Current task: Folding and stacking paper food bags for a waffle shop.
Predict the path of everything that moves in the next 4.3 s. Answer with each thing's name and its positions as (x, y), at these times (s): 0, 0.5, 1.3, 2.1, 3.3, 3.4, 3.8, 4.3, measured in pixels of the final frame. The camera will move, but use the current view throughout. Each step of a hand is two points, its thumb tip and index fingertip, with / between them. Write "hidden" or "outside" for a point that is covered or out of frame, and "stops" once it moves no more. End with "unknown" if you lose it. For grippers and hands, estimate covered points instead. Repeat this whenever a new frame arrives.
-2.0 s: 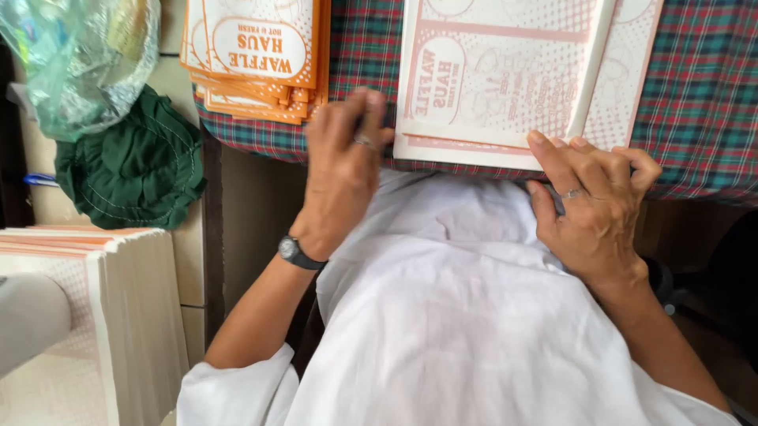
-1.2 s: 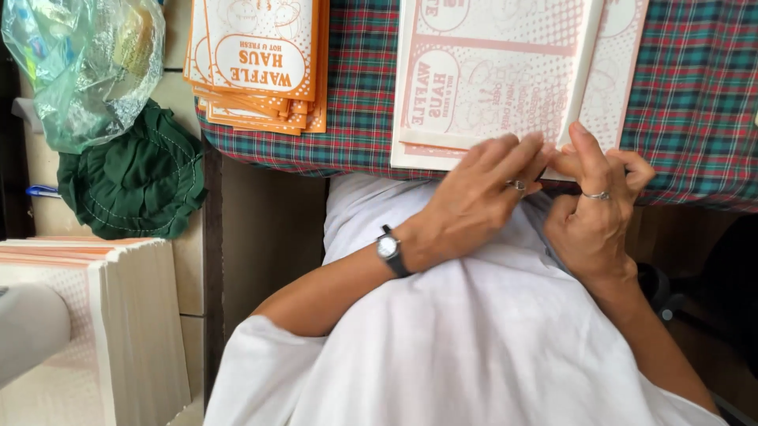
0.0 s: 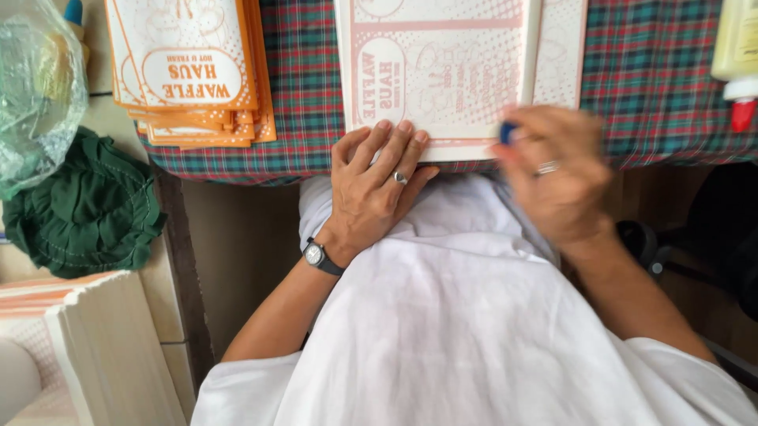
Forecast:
orange and white Waffle Haus paper bag: (441, 41) (446, 27) (424, 41) (404, 99) (436, 162) (440, 162) (440, 181) (448, 177)
small jar with blue lid: (509, 133) (538, 135) hidden outside stops
left hand: (437, 163)/(424, 135) (434, 169)/(427, 136) (479, 153)/(492, 157) (455, 158)/(470, 146) (455, 126)/(457, 114) (455, 123)/(453, 113) (446, 126)/(436, 93) (455, 138)/(446, 122)
right hand: (495, 135)/(511, 139) (511, 147)/(537, 146) unknown

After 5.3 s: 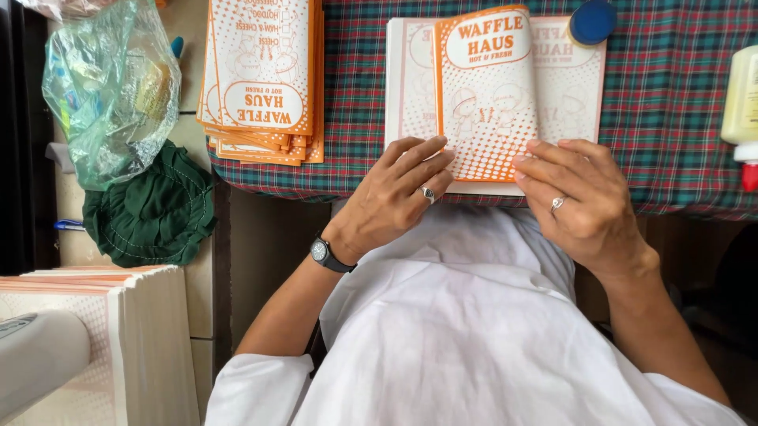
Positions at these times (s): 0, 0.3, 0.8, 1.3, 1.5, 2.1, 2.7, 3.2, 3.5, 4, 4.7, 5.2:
orange and white Waffle Haus paper bag: (487, 97) (483, 102) (483, 102) (483, 99) (484, 101) (484, 101) (483, 97) (480, 105) (478, 101) (479, 107) (355, 46) (280, 48)
small jar with blue lid: (592, 22) (592, 22) (592, 22) (592, 22) (589, 28) (579, 167) (531, 119) (510, 154) (497, 176) (528, 180) (679, 120) (680, 116)
left hand: (443, 178)/(449, 175) (439, 184)/(448, 180) (451, 183)/(445, 183) (451, 163)/(456, 161) (452, 163)/(454, 162) (448, 159)/(450, 160) (441, 168)/(501, 172) (434, 163)/(464, 124) (435, 157)/(457, 123) (439, 174)/(458, 165) (264, 61)/(267, 45) (330, 55)/outside
right hand: (523, 170)/(518, 181) (518, 173)/(515, 180) (518, 174)/(515, 180) (553, 116)/(555, 118) (573, 56)/(595, 37) (557, 164)/(569, 151) (509, 131)/(527, 105) unknown

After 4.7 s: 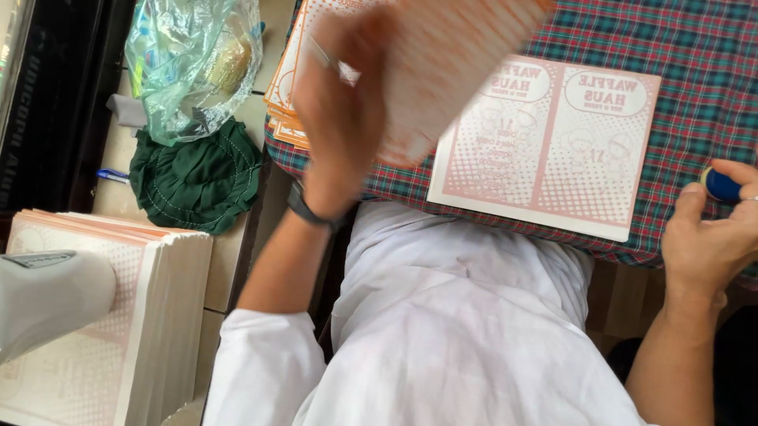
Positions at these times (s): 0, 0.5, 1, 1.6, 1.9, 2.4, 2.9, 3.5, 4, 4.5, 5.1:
orange and white Waffle Haus paper bag: (456, 59) (356, 50) (351, 51) (356, 60) (359, 42) (456, 35) (605, 148) (433, 34) (456, 39) outside (386, 25)
stack of folded orange paper bags: (296, 83) (344, 71) (342, 73) (346, 75) (355, 65) (453, 51) (611, 79) (422, 32) (454, 41) outside (386, 27)
left hand: (370, 57)/(377, 42) (401, 65)/outside (393, 67)/outside (386, 57)/outside (389, 51)/(338, 6) (448, 28)/outside (560, 148)/(526, 29) (406, 19)/outside (431, 54)/(388, 48) (335, 4)/outside (311, 7)/(311, 4)
right hand: (700, 188)/(717, 168) (695, 182)/(710, 167) (696, 182)/(715, 163) (516, 150)/(528, 112) (347, 96)/(360, 75) (473, 81)/(522, 14) (529, 158)/(574, 100) (519, 142)/(560, 71) (500, 102)/(539, 54) (469, 2)/outside (466, 63)/(477, 23)

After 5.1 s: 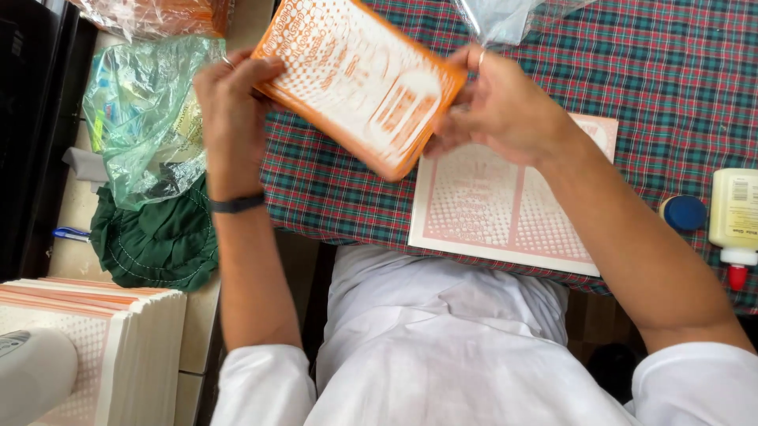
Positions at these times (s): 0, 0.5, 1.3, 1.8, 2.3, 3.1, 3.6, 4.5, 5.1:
orange and white Waffle Haus paper bag: (358, 80) (317, 129) stops
stack of folded orange paper bags: (358, 83) (322, 133) stops
stack of flat printed paper sheets: (513, 192) (513, 192) (532, 180) (625, 139) (577, 154) (601, 157) (601, 151) (546, 165) (542, 174)
left hand: (282, 67)/(282, 62) (306, 73)/(300, 53) (450, 174)/(444, 140) (494, 156)/(476, 127) (509, 150)/(493, 140) (520, 150)/(504, 129) (515, 152)/(478, 152) (470, 152)/(448, 121) (510, 226)/(494, 245)
right hand: (439, 121)/(446, 81) (569, 248)/(586, 222) (587, 200)/(622, 185) (649, 192)/(736, 165) (620, 172)/(668, 147) (631, 175)/(691, 141) (632, 171)/(674, 145) (605, 197)/(627, 185) (599, 200)/(618, 188)

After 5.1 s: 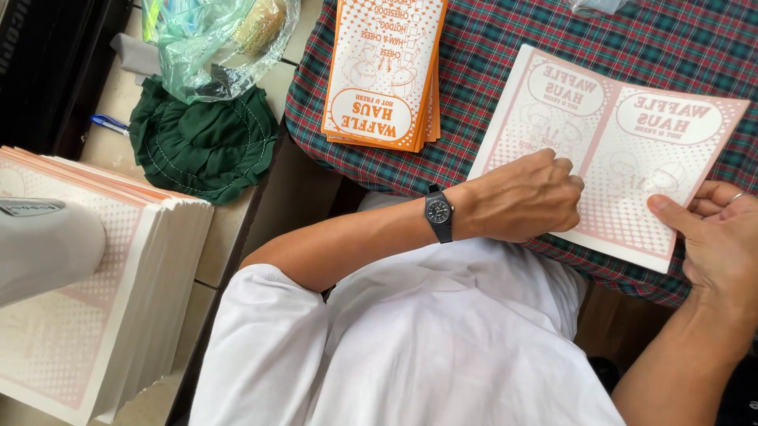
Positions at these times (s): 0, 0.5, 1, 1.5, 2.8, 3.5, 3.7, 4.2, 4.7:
left hand: (562, 200)/(538, 218) (560, 198)/(527, 218) (546, 193)/(519, 221) (558, 210)/(518, 217) (554, 202)/(519, 213) (557, 198)/(549, 210) (545, 207)/(529, 201) (501, 187)/(489, 183) (502, 179)/(485, 182)
right hand: (653, 198)/(676, 189) (650, 194)/(686, 173) (603, 222)/(610, 219) (577, 232)/(587, 216) (575, 236)/(588, 221) (571, 220)/(578, 220) (571, 221)/(576, 222) (573, 214)/(580, 220) (568, 214)/(589, 215)

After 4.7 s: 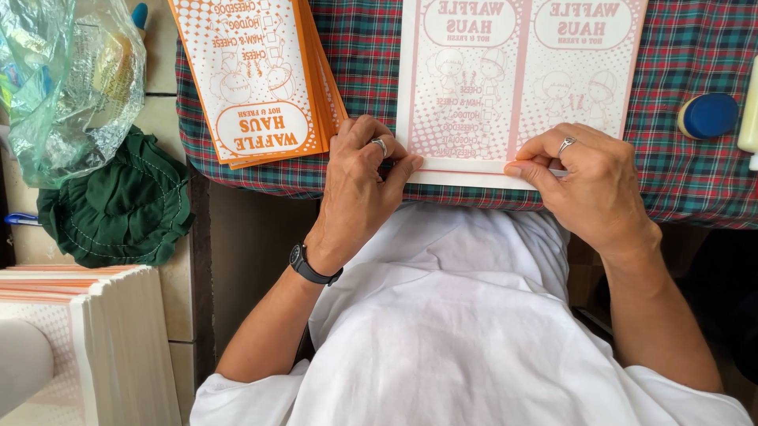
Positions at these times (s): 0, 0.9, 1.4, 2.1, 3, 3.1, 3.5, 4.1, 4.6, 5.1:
small jar with blue lid: (708, 116) (708, 116) (708, 116) (708, 116) (708, 119) (712, 119) (556, 179) (621, 177) (552, 177) (458, 168)
single printed Waffle Haus paper sheet: (520, 78) (522, 75) (525, 80) (522, 88) (516, 88) (520, 88) (518, 85) (513, 90) (500, 90) (507, 94)
left hand: (418, 153)/(399, 164) (436, 176)/(450, 163) (480, 203)/(499, 166) (465, 194)/(514, 165) (483, 220)/(518, 165) (484, 218)/(518, 165) (479, 222)/(516, 164) (473, 189)/(514, 163) (452, 192)/(462, 182) (464, 206)/(461, 158)
right hand: (505, 164)/(525, 160) (512, 162)/(533, 166) (550, 170)/(561, 161) (579, 167)/(595, 163) (674, 116)/(714, 104) (668, 123)/(706, 112) (530, 194)/(547, 180) (587, 182)/(610, 171) (526, 188)/(548, 169) (442, 190)/(467, 152)

